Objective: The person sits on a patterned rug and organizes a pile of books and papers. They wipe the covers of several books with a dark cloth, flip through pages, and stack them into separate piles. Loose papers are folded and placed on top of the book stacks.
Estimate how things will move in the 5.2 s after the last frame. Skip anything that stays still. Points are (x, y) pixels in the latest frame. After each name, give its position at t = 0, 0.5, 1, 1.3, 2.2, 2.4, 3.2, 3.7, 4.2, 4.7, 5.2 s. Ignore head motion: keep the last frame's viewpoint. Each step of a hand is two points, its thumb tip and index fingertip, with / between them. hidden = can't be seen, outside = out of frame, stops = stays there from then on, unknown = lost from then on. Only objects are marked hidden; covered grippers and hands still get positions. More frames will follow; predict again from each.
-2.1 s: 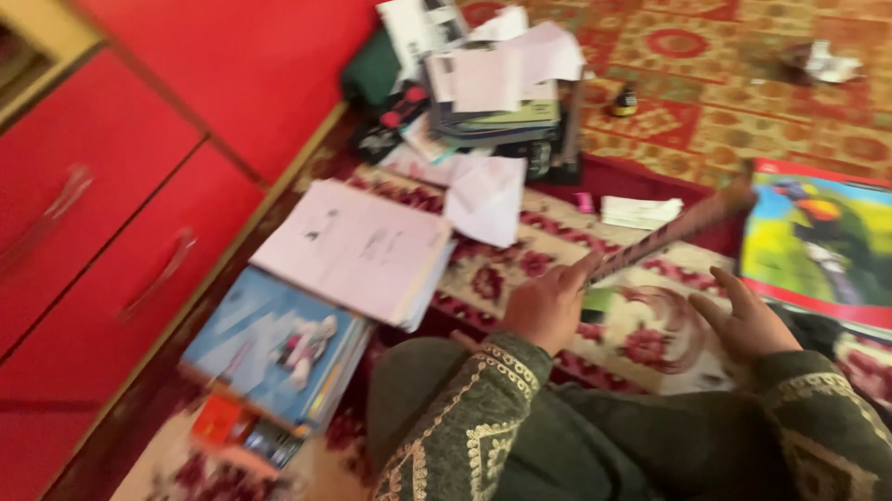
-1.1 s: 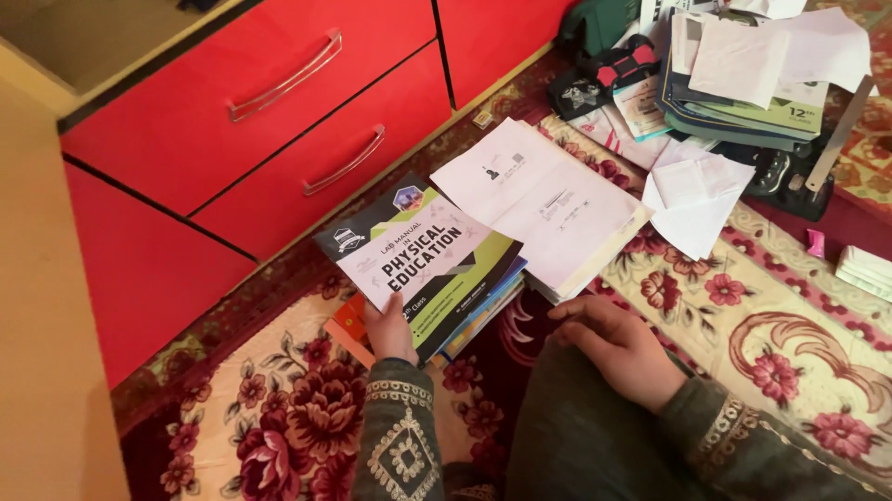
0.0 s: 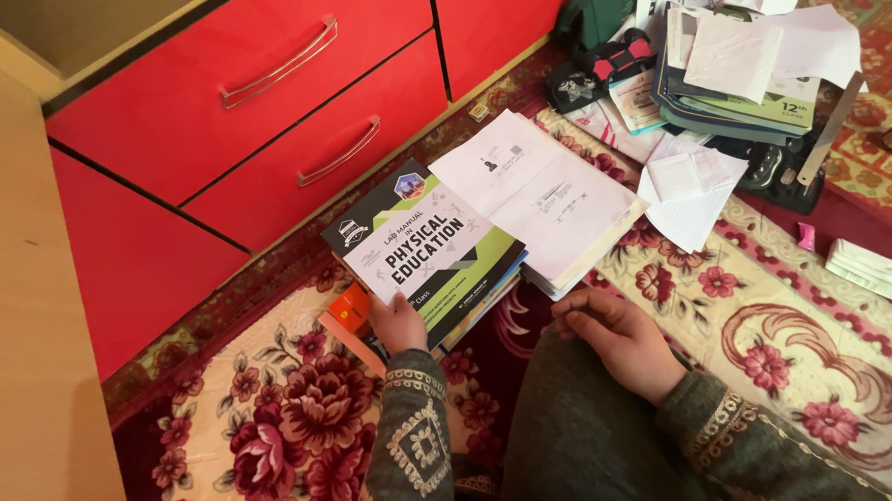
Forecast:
stack of notebooks with parrot cover: outside outside outside outside outside outside (691, 231) (406, 230) (409, 245) (408, 242) (392, 244)
left hand: (402, 299)/(372, 294) (459, 272)/(406, 243) (776, 307)/(780, 227) (827, 345)/(866, 287) (792, 321)/(777, 287) (808, 322)/(791, 293) (629, 315)/(596, 275) (405, 301)/(372, 289) (404, 308)/(367, 304) (414, 313)/(368, 298) (589, 256)/(561, 210)
right hand: (573, 315)/(555, 308) (602, 311)/(587, 292) (855, 351)/(848, 324) outside outside outside (739, 304)/(752, 290) (582, 339)/(562, 307) (590, 339)/(563, 323) (599, 342)/(574, 323) (733, 355)/(712, 334)

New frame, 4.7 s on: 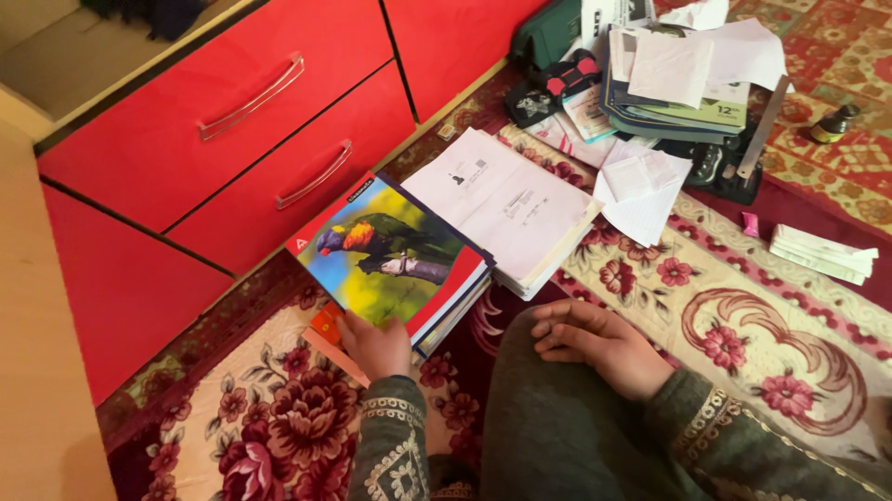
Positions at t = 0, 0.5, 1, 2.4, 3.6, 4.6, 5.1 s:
loose white paper sheets: (641, 189) (641, 189) (641, 189) (763, 244) (800, 272) (871, 307) (849, 329)
left hand: (395, 322)/(351, 312) (551, 254)/(522, 214) (646, 225)/(626, 203) (724, 233)/(715, 227) (733, 279)/(731, 271) (699, 299)/(688, 280) (748, 368)/(742, 352)
right hand: (560, 329)/(537, 314) (685, 333)/(666, 316) (748, 328)/(729, 322) (804, 309)/(803, 286) (801, 345)/(793, 337) (854, 334)/(872, 297) (835, 355)/(834, 318)

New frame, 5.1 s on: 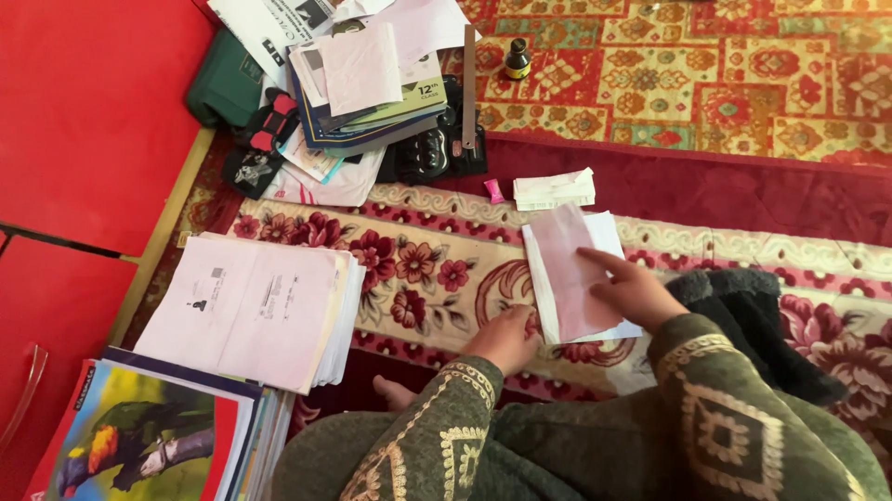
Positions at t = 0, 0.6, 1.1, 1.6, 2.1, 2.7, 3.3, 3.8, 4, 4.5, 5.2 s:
loose white paper sheets: (580, 276) (573, 279) (574, 279) (574, 279) (574, 279) (586, 280) (593, 260) (601, 248) (654, 209) (699, 197) (702, 201)
narrow folded paper slip: (553, 189) (553, 189) (541, 197) (567, 230) (552, 259) (557, 267) (569, 243) (577, 233) (635, 184) (674, 179) (673, 183)
left hand: (539, 341)/(534, 322) (555, 335)/(555, 292) (567, 338)/(562, 286) (575, 337)/(559, 280) (550, 313)/(544, 281) (567, 301)/(557, 299) (560, 282)/(541, 269) (562, 265)/(548, 256) (603, 232)/(593, 221) (646, 211)/(630, 205) (644, 256)/(632, 231)
right hand: (594, 290)/(584, 251) (580, 272)/(576, 241) (567, 196)/(561, 183) (603, 227)/(619, 205) (565, 274)/(562, 260) (571, 300)/(574, 296) (583, 343)/(575, 272) (569, 325)/(570, 265) (614, 263)/(615, 225) (659, 241)/(676, 204) (653, 247)/(661, 204)

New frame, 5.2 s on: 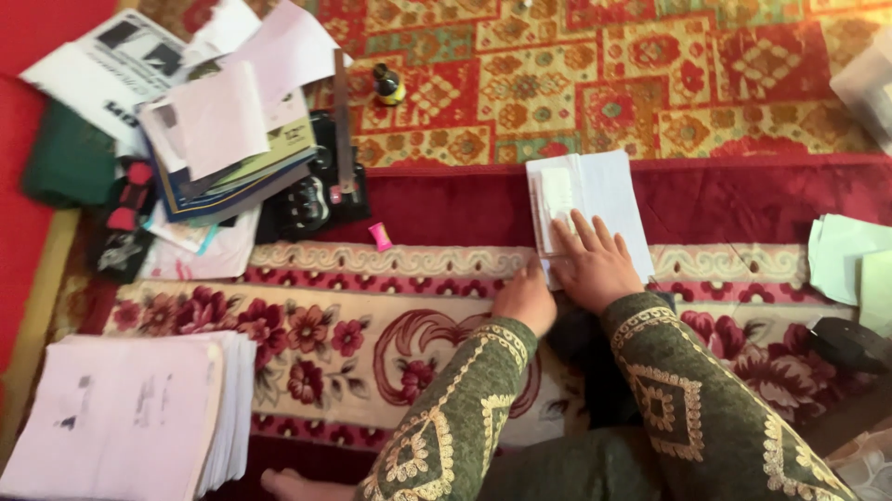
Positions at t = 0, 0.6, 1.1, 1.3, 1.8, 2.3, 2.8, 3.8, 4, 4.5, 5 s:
stack of books with Physics lab manual: (230, 147) (230, 147) (230, 147) (230, 147) (248, 139) (281, 165) (383, 238) (413, 286) stops
white and black printed packet: (164, 136) (164, 136) (164, 136) (164, 136) (164, 136) (211, 170) (323, 246) (311, 314) (293, 315) (340, 298) (356, 318)
left hand: (542, 285)/(532, 255) (361, 321)/(346, 292) (227, 273)/(238, 262) (245, 231)/(250, 239) (213, 194)/(234, 207) (273, 238)/(271, 239) (360, 319)/(344, 323) (347, 340)/(339, 320) (377, 339)/(371, 313) (385, 336)/(382, 315) (392, 342)/(378, 326)
right hand: (553, 271)/(556, 223) (477, 356)/(461, 317) (411, 357)/(392, 318) (423, 364)/(402, 329) (421, 380)/(397, 335) (412, 369)/(390, 328) (479, 345)/(475, 344) (470, 342)/(470, 307) (452, 319)/(459, 278) (444, 315)/(446, 279) (494, 345)/(505, 305)

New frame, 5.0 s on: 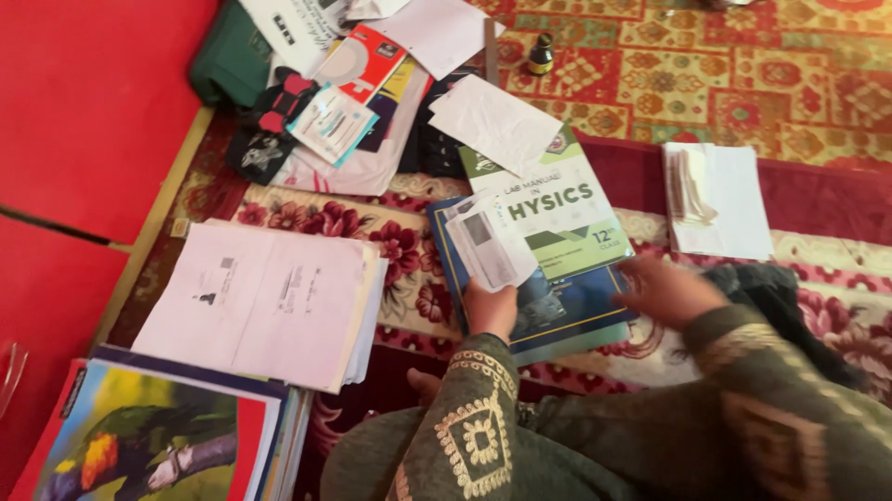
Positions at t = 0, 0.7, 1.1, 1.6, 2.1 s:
white and black printed packet: (496, 253) (499, 249) (544, 229) (504, 233) (600, 265)
dark fuzzy cloth: (767, 309) (724, 304) (708, 264) (587, 357) (742, 326)
left hand: (515, 286)/(491, 274) (505, 273)/(455, 239) (532, 258)/(532, 240) (500, 271)/(490, 260) (574, 282)/(567, 267)
right hand: (617, 302)/(624, 270) (732, 317)/(734, 291) (717, 277)/(729, 219) (629, 387)/(576, 331) (717, 310)/(736, 235)

